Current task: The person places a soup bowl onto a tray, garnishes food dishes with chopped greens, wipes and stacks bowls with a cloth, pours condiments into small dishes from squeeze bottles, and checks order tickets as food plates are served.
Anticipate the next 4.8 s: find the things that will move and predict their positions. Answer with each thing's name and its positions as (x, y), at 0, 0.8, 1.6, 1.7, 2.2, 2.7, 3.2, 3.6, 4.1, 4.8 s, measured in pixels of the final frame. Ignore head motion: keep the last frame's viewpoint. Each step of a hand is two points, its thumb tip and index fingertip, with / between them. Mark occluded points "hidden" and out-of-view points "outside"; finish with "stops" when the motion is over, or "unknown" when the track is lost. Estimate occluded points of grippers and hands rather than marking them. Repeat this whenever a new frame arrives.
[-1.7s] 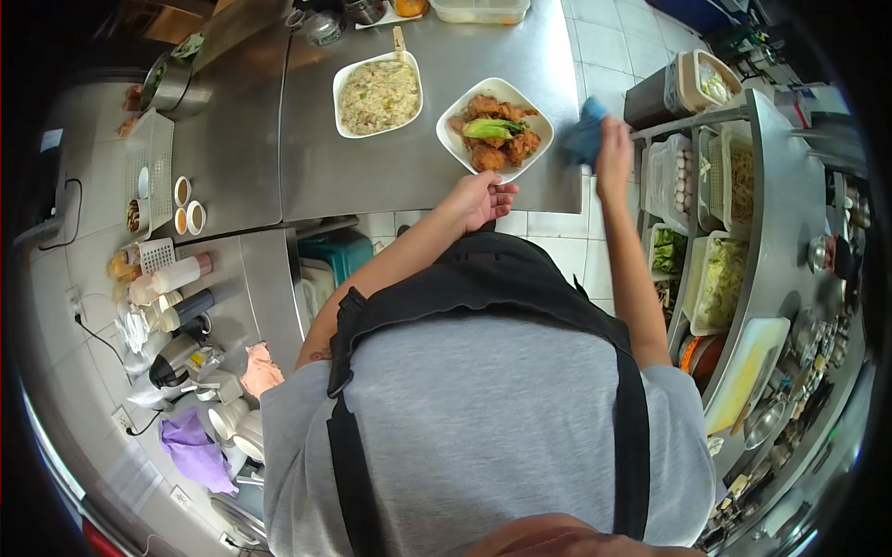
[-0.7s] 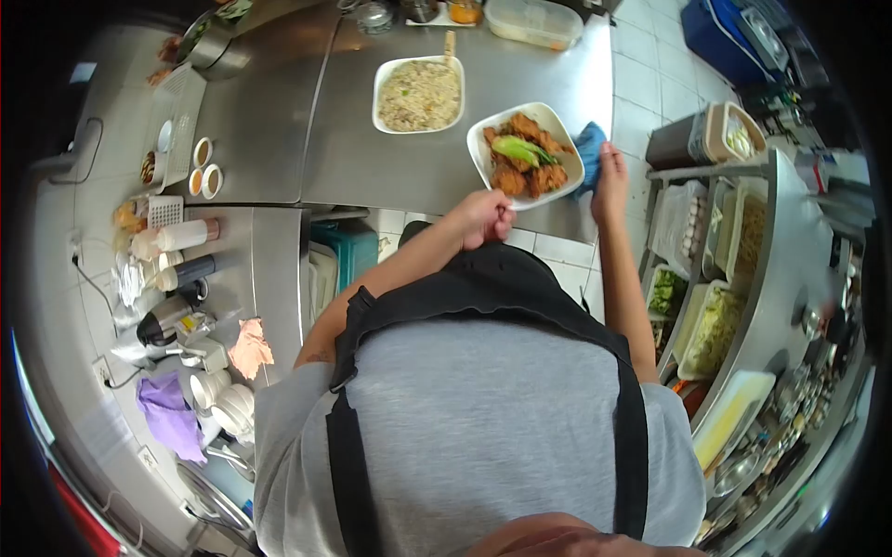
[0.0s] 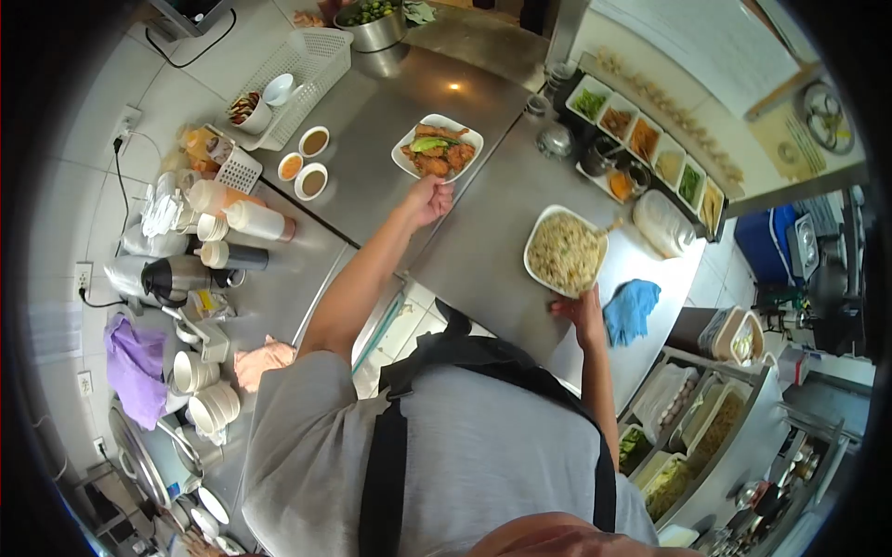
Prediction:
white bowl of fried chicken: (438, 150) (409, 76) stops
white bowl of fried rice: (564, 252) (472, 95) (473, 87) stops
wooden clothespin: (609, 228) (506, 71) (507, 63) stops
white paper order ticket: hidden hidden hidden hidden hidden (411, 143) (408, 171) stops
left hand: (443, 180)/(446, 183) (388, 152)/(406, 152) (256, 21)/(260, 25) outside unknown
right hand: (585, 282)/(577, 275) (488, 111)/(481, 115) (498, 194)/(502, 211) (499, 193)/(501, 211) (504, 192)/(506, 194) (479, 183)/(482, 181) (421, 186)/(423, 185) (415, 187)/(417, 185) (415, 188)/(418, 187) (485, 189)/(488, 172)

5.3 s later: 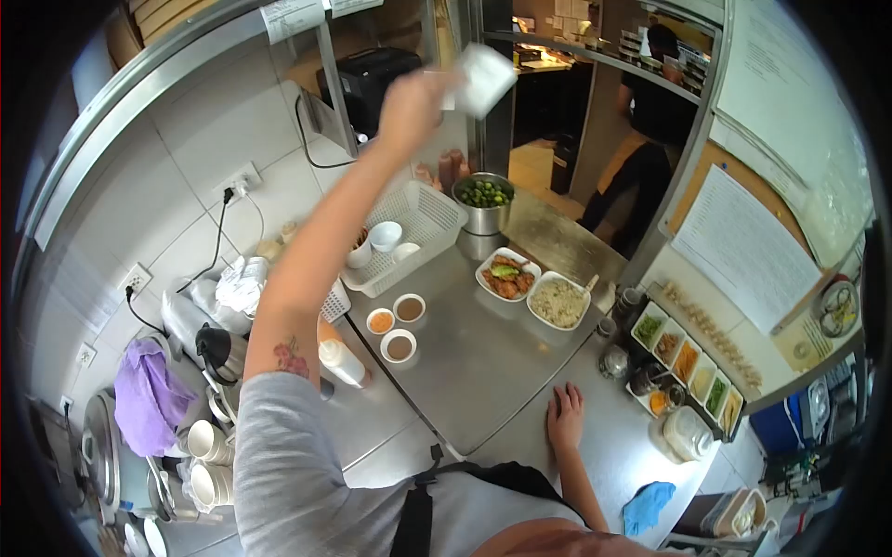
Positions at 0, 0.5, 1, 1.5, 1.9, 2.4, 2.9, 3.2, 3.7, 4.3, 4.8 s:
white paper order ticket: (481, 79) outside hidden hidden hidden hidden hidden hidden hidden hidden outside
white paper order ticket: (293, 17) (293, 17) (293, 17) (293, 17) (293, 17) (293, 17) (298, 29) (306, 35) (310, 27) (331, 23) (311, 14)
left hand: (435, 96)/(456, 81) outside (395, 129)/(395, 105) (381, 133)/(388, 109) (383, 52)/(379, 12) (353, 43)/outside (301, 37)/(296, 17) (296, 26)/(295, 8) (292, 26)/(296, 9) (311, 18)/outside (359, 170)/(360, 146)
right hand: (554, 402)/(559, 389) (555, 401)/(560, 389) (588, 383)/(603, 364) (604, 361)/(632, 345) (562, 408)/(586, 383) (560, 411)/(570, 395) (562, 412)/(572, 395) (563, 411)/(571, 396) (562, 411)/(565, 401) stops

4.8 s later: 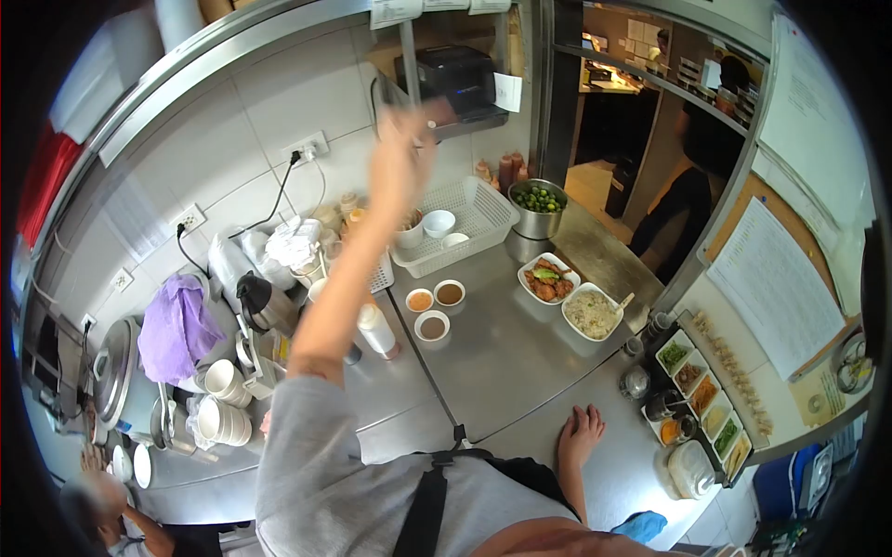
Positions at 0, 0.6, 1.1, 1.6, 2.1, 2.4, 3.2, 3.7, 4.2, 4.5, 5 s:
white cylindrical roll: hidden hidden hidden (125, 48) (176, 20) (200, 13) outside outside stops
left hand: (426, 147)/(430, 125) (510, 468)/(490, 471) (472, 530)/(469, 532) (312, 272)/(313, 274) (205, 11)/(166, 25) outside outside (217, 13)/(181, 22) (224, 12)/(171, 6) (217, 12)/(174, 4) unknown
right hand: (573, 419)/(579, 409) (572, 426)/(573, 429) (576, 449)/(568, 461) (571, 446)/(579, 438) (575, 441)/(583, 431) (580, 437)/(584, 431) (580, 439)/(585, 430) (580, 438)/(586, 428) (575, 439)/(581, 429) stops

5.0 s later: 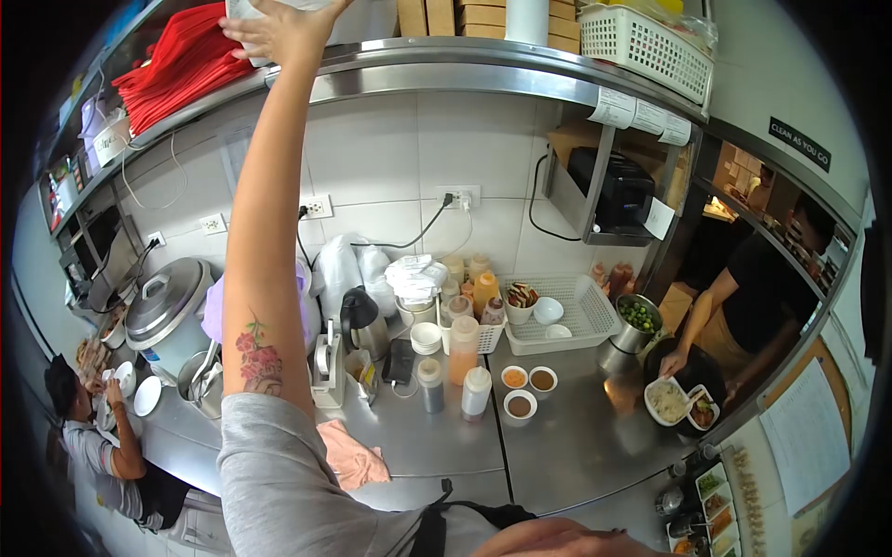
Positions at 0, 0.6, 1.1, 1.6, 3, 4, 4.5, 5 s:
wooden clothespin: (685, 429) (685, 429) (685, 429) (685, 429) (611, 469) hidden hidden hidden
translucent white plastic container: (314, 24) (312, 27) (318, 16) (335, 26) hidden hidden hidden hidden
left hand: outside (320, 18)/(233, 1) (345, 12)/outside (354, 13)/outside (496, 525)/(502, 520) (528, 508)/(525, 507) stops
right hand: (612, 536)/(622, 529) (615, 534)/(628, 524) (615, 534)/(627, 525) (606, 539)/(617, 530) (616, 469)/(619, 458) (738, 441)/(747, 435) (603, 555)/outside (597, 555)/(596, 556)

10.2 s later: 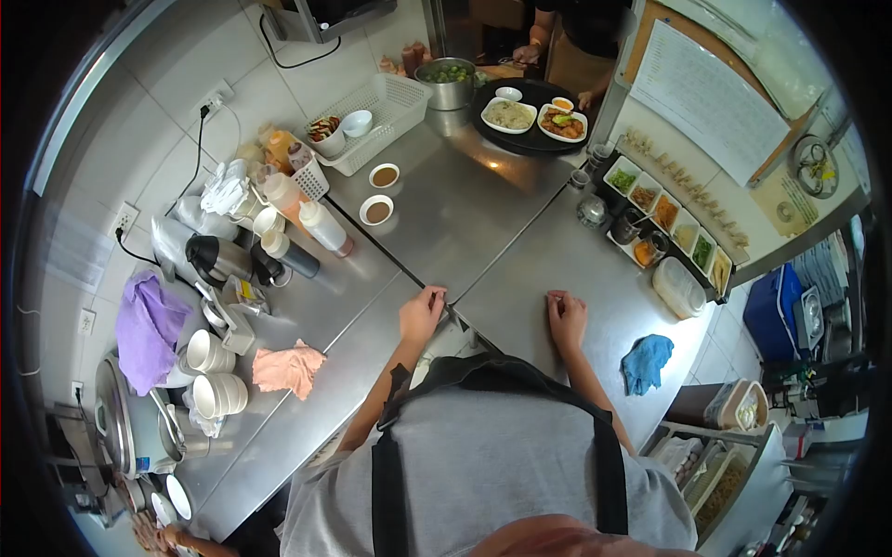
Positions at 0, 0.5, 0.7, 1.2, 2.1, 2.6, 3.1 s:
left hand: (441, 294)/(441, 291) (441, 295)/(442, 292) (442, 295)/(442, 293) (443, 296)/(443, 294) (444, 295)/(443, 293) (415, 183)/(416, 171) outside
right hand: (551, 297)/(552, 298) (553, 296)/(554, 296) (551, 297)/(553, 296) (556, 294)/(554, 296) (557, 294)/(553, 296) (556, 291)/(557, 284) (508, 257)/(504, 252)

